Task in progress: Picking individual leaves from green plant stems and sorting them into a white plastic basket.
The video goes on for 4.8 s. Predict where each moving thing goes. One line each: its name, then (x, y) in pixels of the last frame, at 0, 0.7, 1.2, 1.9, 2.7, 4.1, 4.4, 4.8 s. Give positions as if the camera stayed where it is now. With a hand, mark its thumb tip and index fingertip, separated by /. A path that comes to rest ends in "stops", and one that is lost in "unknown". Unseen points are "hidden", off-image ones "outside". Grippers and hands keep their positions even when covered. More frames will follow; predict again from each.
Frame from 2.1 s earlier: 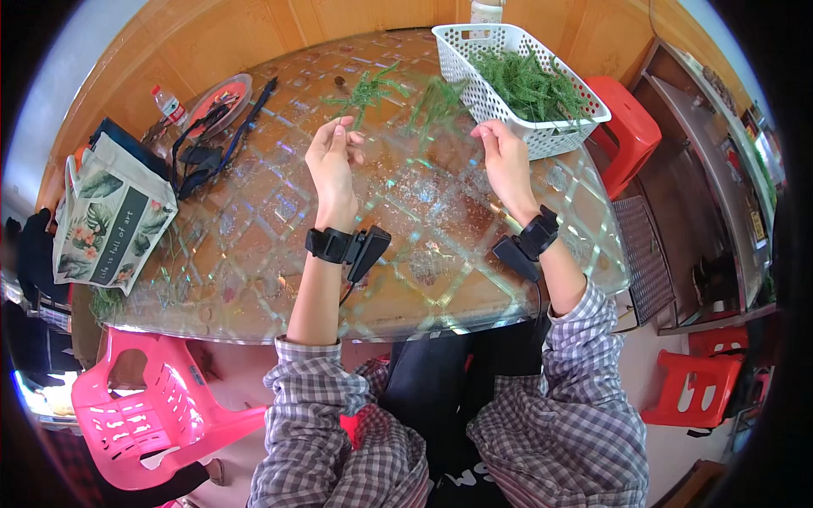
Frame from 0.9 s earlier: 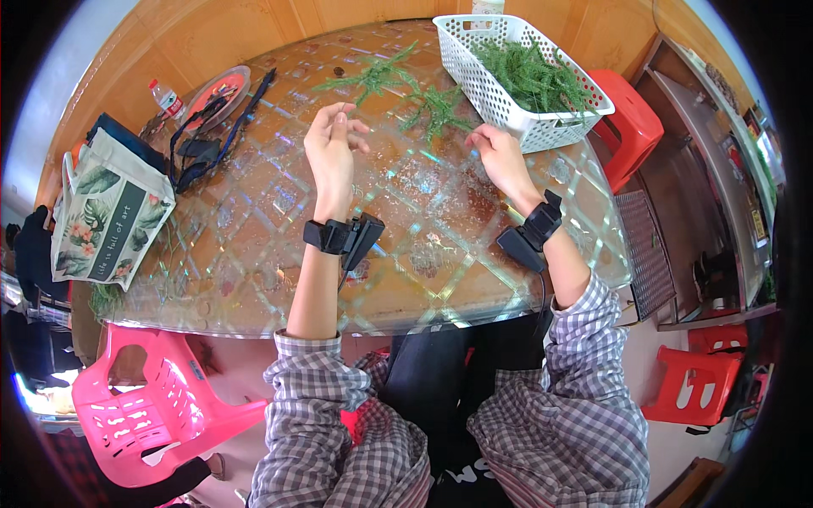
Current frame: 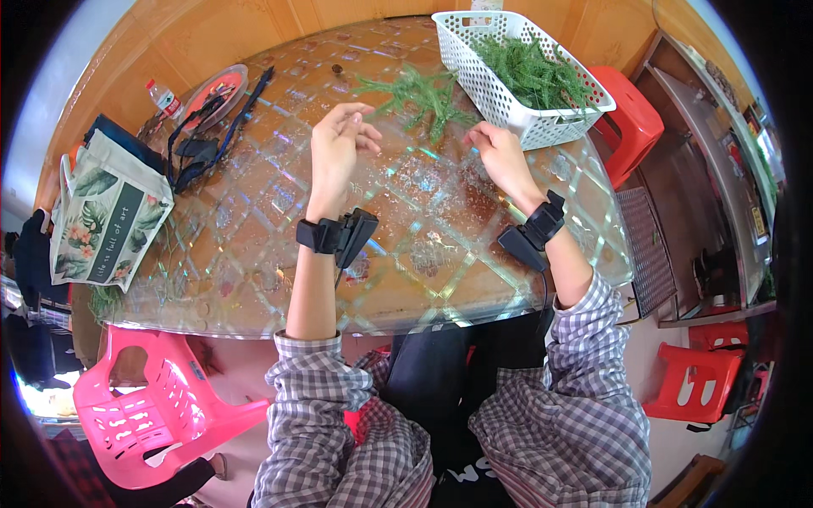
green leafy sprig: (406, 89) (355, 61) (356, 65) (390, 65) (340, 60) (324, 67) (321, 69) (332, 70)
green leafy sprig: (440, 109) (436, 82) (413, 127) (414, 127) (440, 92) (426, 115) (430, 112) (431, 119)
left hand: (356, 114)/(370, 112) (321, 103)/(335, 95) (326, 104)/(338, 95) (348, 110)/(360, 101) (309, 105)/(321, 95) (302, 109)/(311, 98) (300, 110)/(309, 100) (307, 109)/(316, 100)
right hand: (473, 133)/(470, 139) (489, 116)/(481, 112) (462, 148)/(458, 145) (465, 152)/(460, 151) (475, 127)/(478, 128) (482, 131)/(485, 131) (484, 126)/(487, 131) (481, 133)/(486, 138)

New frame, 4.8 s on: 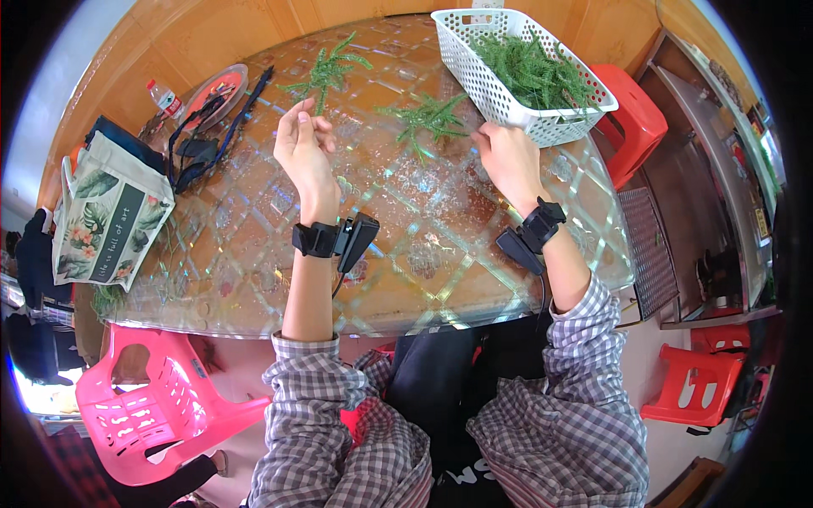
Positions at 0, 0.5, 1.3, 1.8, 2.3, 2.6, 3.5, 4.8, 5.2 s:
green leafy sprig: (327, 71) (328, 68) (337, 68) (387, 81) (401, 87) (385, 91) (372, 104) (376, 58) (362, 72)
green leafy sprig: (428, 118) (427, 118) (441, 105) (440, 107) (434, 116) (432, 117) stops
left hand: (302, 111)/(311, 101) (305, 110)/(314, 100) (312, 108)/(323, 99) (343, 110)/(356, 103) (351, 111)/(364, 105) (339, 115)/(350, 105) (324, 129)/(328, 119) (346, 117)/(353, 97) (344, 127)/(347, 109)
right hand: (479, 132)/(484, 137) (486, 135)/(481, 129) (499, 146)/(484, 128) (495, 148)/(480, 133) (485, 146)/(473, 136) (482, 141)/(472, 135) (485, 150)/(472, 137) (480, 139)/(483, 145) (479, 131)/(467, 139)

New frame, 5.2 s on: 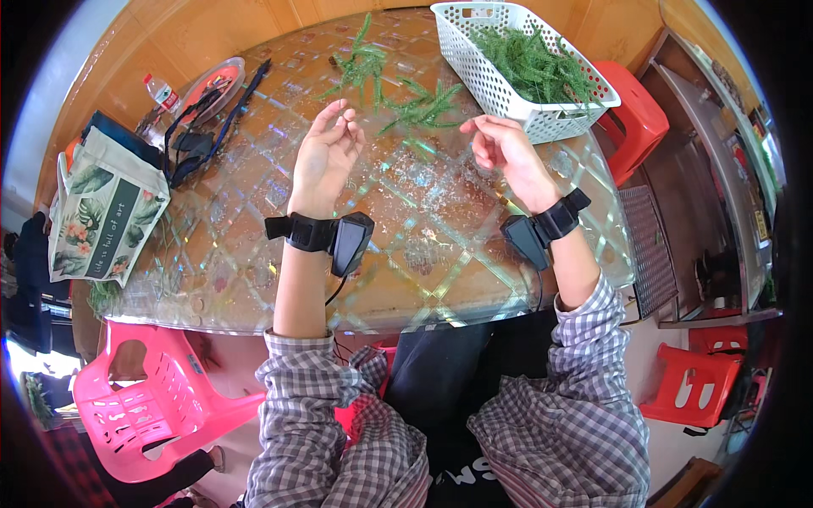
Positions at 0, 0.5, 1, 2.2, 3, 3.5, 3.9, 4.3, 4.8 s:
green leafy sprig: (360, 65) (314, 83) (293, 78) (324, 66) (352, 85) (348, 75) (346, 75) (337, 51) (359, 91)
green leafy sprig: (424, 108) (446, 75) (434, 72) (447, 72) (431, 85) (437, 63) (429, 79) (421, 102) (438, 103)
left hand: (340, 120)/(344, 102) (339, 114)/(341, 95) (325, 109)/(324, 75) (357, 121)/(352, 111) (349, 125)/(349, 114) (350, 122)/(348, 111) (349, 123)/(347, 113) (346, 114)/(341, 99) (352, 125)/(349, 114)
right hand: (478, 126)/(466, 134) (469, 128)/(454, 122) (457, 142)/(443, 140) (456, 142)/(443, 138) (478, 124)/(471, 119) (489, 118)/(482, 111) (484, 125)/(478, 116) stops

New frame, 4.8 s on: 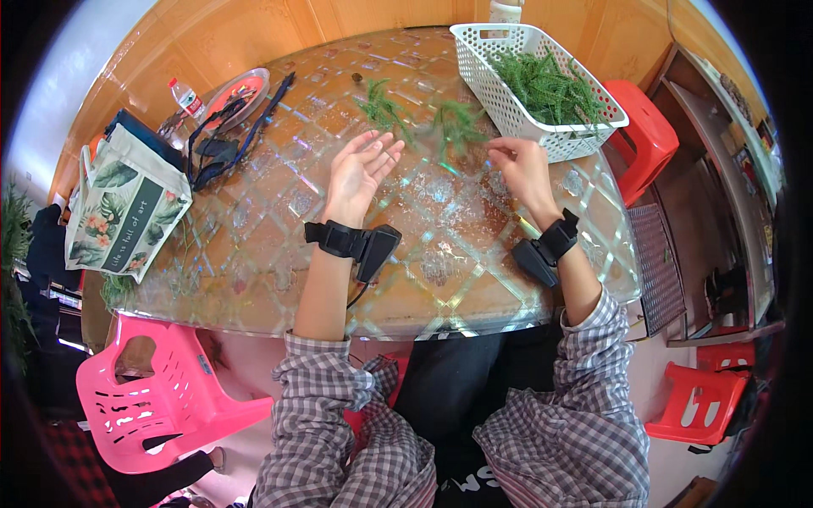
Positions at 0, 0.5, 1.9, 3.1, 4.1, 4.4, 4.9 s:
green leafy sprig: (381, 109) (360, 82) (422, 105) (422, 121) outside (530, 72) hidden
green leafy sprig: (455, 123) (461, 84) hidden hidden hidden hidden hidden
left hand: (374, 141)/(371, 132) (375, 141)/(370, 130) (416, 150)/(417, 137) (449, 172)/(449, 149) (439, 153)/(449, 149) (436, 152)/(447, 149) (432, 150)/(442, 147)
right hand: (499, 148)/(493, 139) (499, 143)/(493, 136) (443, 182)/(444, 174) (453, 175)/(450, 178) (599, 24)/(595, 20) (583, 79)/(585, 82) (565, 142)/(572, 132)

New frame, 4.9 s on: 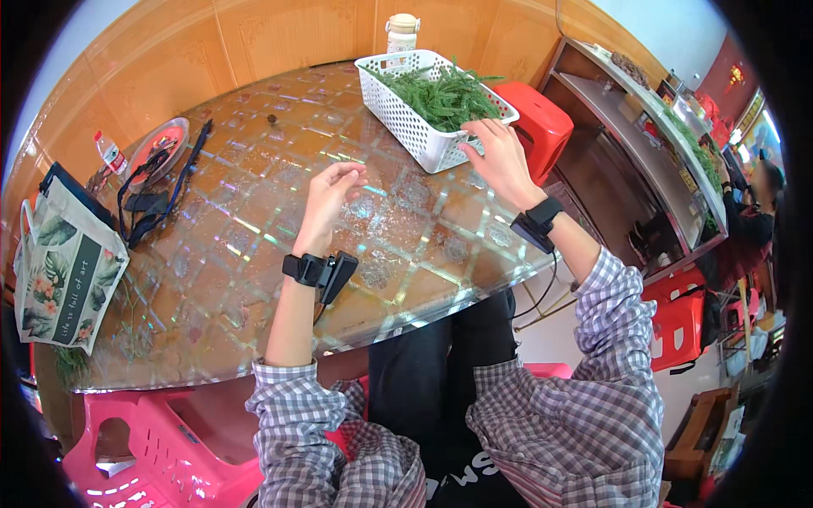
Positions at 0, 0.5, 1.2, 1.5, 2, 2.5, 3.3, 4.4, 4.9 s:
green leafy sprig: hidden hidden hidden hidden hidden hidden (442, 80) (466, 97) (463, 89)
right hand: (467, 143)/(471, 134) (478, 137)/(475, 131) (457, 146)/(468, 137) (463, 138)/(473, 136) (494, 125)/(498, 128) (491, 112)/(488, 113) (479, 78)/(475, 90) (515, 127)/(519, 125) (517, 106)/(515, 103)

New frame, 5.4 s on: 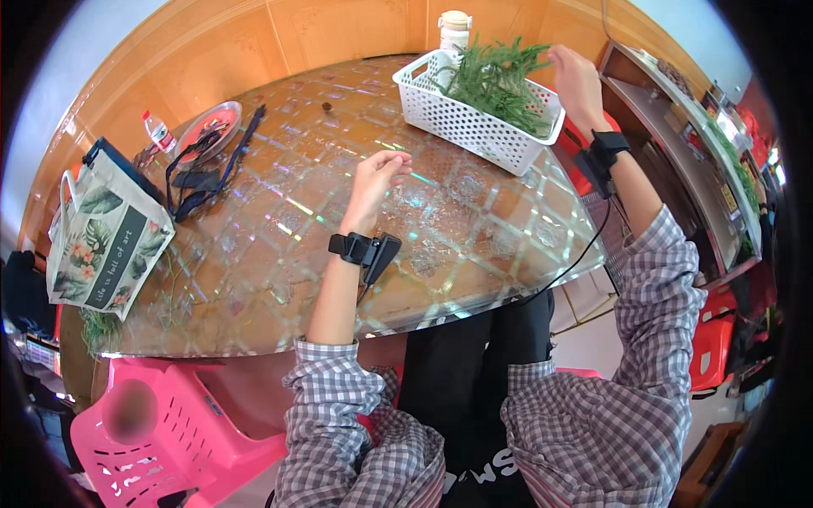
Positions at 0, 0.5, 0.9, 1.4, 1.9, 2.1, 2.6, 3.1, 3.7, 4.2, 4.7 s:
green leafy sprig: (506, 63) (495, 82) (500, 90) (498, 35) (382, 131) (362, 124) (392, 119) (384, 123) (386, 122) (427, 79) hidden
left hand: (399, 158)/(408, 158) (400, 159)/(409, 161) (389, 163)/(390, 172) (383, 184)/(385, 185) (415, 167)/(419, 172) (409, 148)/(412, 145) (433, 168)/(437, 166) (433, 170)/(438, 169) (433, 169)/(438, 170) (433, 166)/(439, 164) (437, 172)/(445, 174)
right hand: (556, 59)/(551, 55) (541, 83)/(540, 82) (538, 113)/(535, 114) (556, 71)/(544, 71) (425, 176)/(413, 180) (421, 166)/(411, 173) (431, 176)/(423, 179) (431, 178)/(420, 181) (430, 177)/(420, 183) (453, 146)/(437, 145) (477, 136)/(462, 142)

